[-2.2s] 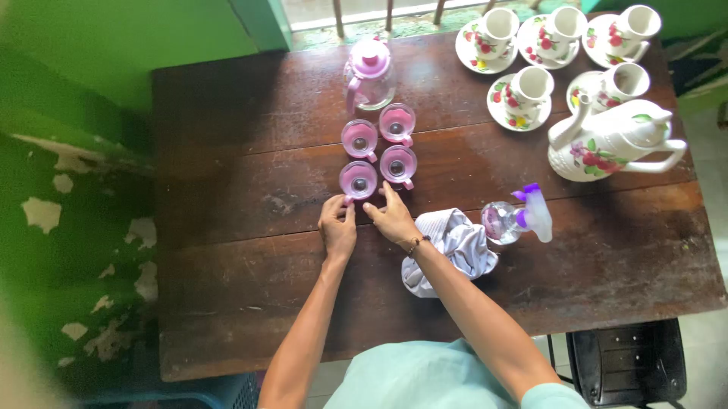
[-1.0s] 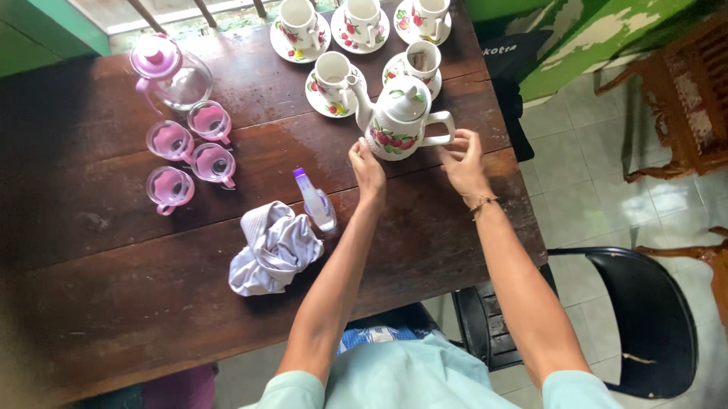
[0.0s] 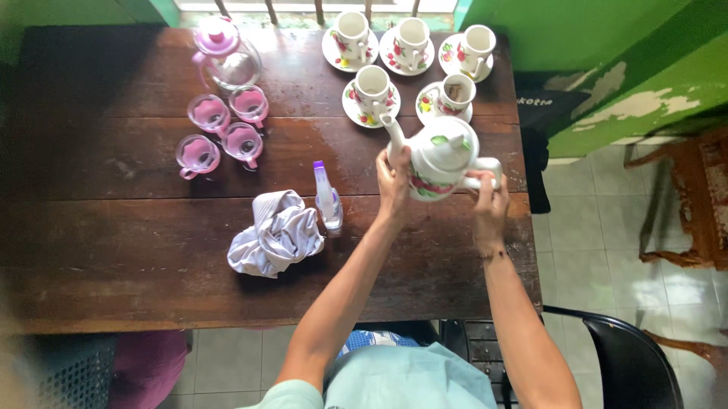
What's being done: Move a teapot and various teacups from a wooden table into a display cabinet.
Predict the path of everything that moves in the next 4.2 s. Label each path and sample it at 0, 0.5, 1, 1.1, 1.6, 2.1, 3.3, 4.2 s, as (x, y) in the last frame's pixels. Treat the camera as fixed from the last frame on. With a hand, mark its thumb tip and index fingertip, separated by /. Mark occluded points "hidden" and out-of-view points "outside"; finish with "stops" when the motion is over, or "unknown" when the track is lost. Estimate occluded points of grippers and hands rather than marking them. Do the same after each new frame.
white teapot with fruit pattern: (439, 160) hidden hidden outside (86, 354) outside outside outside
left hand: (404, 149)/(397, 146) (411, 154)/(395, 150) (314, 177)/(316, 174) (280, 188)/(287, 185) (154, 302)/(171, 286) outside outside outside
right hand: (483, 176)/(470, 179) (517, 151)/(506, 151) (418, 136)/(412, 136) (377, 143)/(372, 144) (214, 207)/(208, 211) (123, 344)/(116, 354) outside outside

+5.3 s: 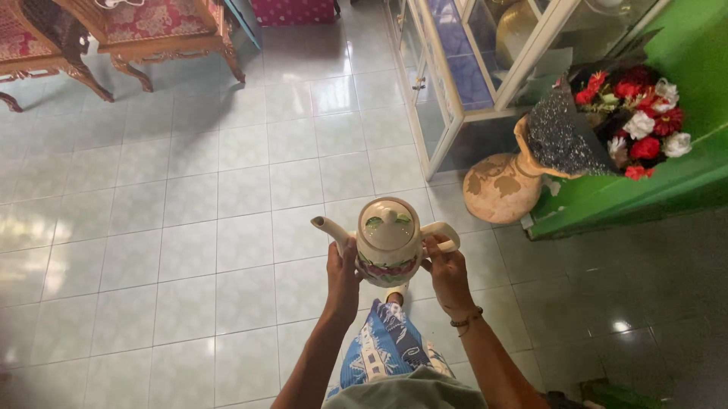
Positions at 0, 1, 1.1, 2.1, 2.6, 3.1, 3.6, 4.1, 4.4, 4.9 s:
white teapot with fruit pattern: (388, 241) (380, 49) (375, 37) outside outside outside outside outside outside outside
left hand: (348, 240)/(357, 241) (350, 57)/(358, 74) (345, 46)/(354, 63) outside outside outside outside outside outside outside
right hand: (432, 241)/(421, 237) (414, 66)/(405, 71) (408, 56)/(400, 61) outside outside outside outside outside outside outside

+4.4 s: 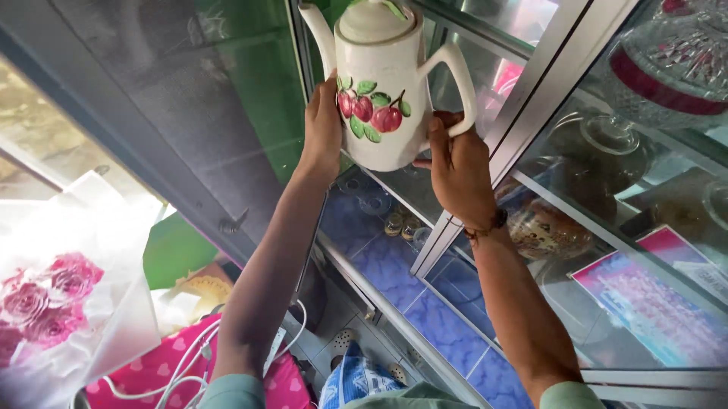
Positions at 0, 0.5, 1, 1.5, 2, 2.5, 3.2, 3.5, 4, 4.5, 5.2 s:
white teapot with fruit pattern: (381, 89) outside outside outside outside outside outside outside outside outside hidden
left hand: (331, 75)/(353, 76) outside outside outside outside outside outside outside outside (444, 190)/(450, 191) outside
right hand: (432, 121)/(428, 119) (444, 39)/(445, 49) (493, 14)/(487, 23) (508, 3)/(510, 1) (515, 3)/(521, 6) (511, 4)/(504, 6) (520, 11)/(515, 11) (515, 8)/(520, 24) (454, 42)/(462, 20) (480, 239)/(469, 227) outside

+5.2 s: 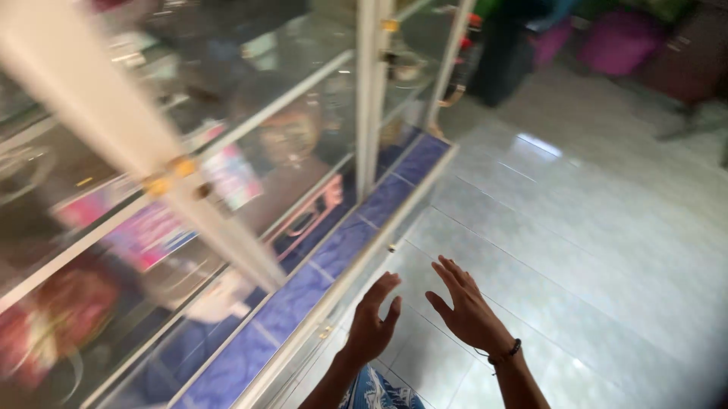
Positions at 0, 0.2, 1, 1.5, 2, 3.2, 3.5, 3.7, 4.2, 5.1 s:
left hand: (398, 299)/(399, 281) (420, 282)/(418, 259) (499, 212)/(500, 192) (580, 159)/(574, 137) (624, 105)/(620, 88) (685, 36)/(684, 23) (691, 19)/(689, 8) (691, 14)/(689, 4) outside outside
right hand: (428, 296)/(434, 264) (464, 290)/(468, 261) (538, 227)/(549, 204) (609, 157)/(621, 138) (642, 114)/(657, 99) (708, 37)/(719, 22) (722, 20)/outside (725, 9)/outside outside outside

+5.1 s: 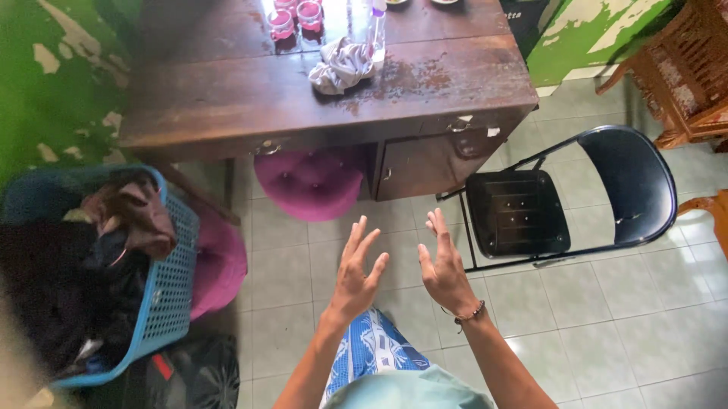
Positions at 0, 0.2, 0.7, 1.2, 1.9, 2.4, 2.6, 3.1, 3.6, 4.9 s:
white patterned teacup with saucer: (395, 2) (395, 2) (395, 2) (395, 2) (395, 2) (395, 2) (395, 2) (395, 2) (355, 11) (389, 50)
left hand: (386, 258)/(378, 231) (386, 216)/(377, 189) (374, 144)/(367, 120) (386, 85)/(380, 59) (396, 63)/(378, 51) (369, 52)/(352, 42) (360, 49)/(343, 39) (349, 42)/(332, 42) (345, 51)/(340, 51) (374, 93)/(366, 93)
right hand: (422, 249)/(439, 210) (420, 208)/(438, 168) (408, 139)/(423, 103) (405, 81)/(414, 49) (406, 60)/(409, 51) (391, 50)/(394, 49) (383, 44)/(387, 44) (372, 40)/(376, 41) (372, 51)/(373, 50) (409, 91)/(407, 91)

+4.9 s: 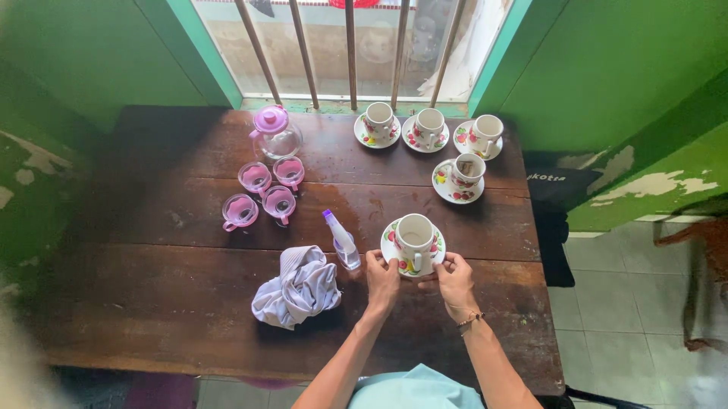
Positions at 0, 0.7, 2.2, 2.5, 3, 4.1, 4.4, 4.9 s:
white patterned teacup with saucer: (413, 243) (423, 285) (449, 349) (414, 389) (343, 408) (315, 254) (245, 269) (110, 245)
left hand: (394, 257)/(385, 251) (390, 272)/(393, 272) (409, 304)/(419, 284) (382, 323)/(393, 296) (346, 346)/(349, 300) (318, 259)/(314, 238) (269, 268)/(269, 248) (165, 254)/(175, 243)
right hand: (435, 260)/(434, 255) (445, 291)/(446, 283) (478, 309)/(452, 289) (454, 325)/(429, 298) (409, 324)/(387, 298) (358, 228)/(343, 224) (311, 234)/(297, 232) (212, 219)/(206, 218)

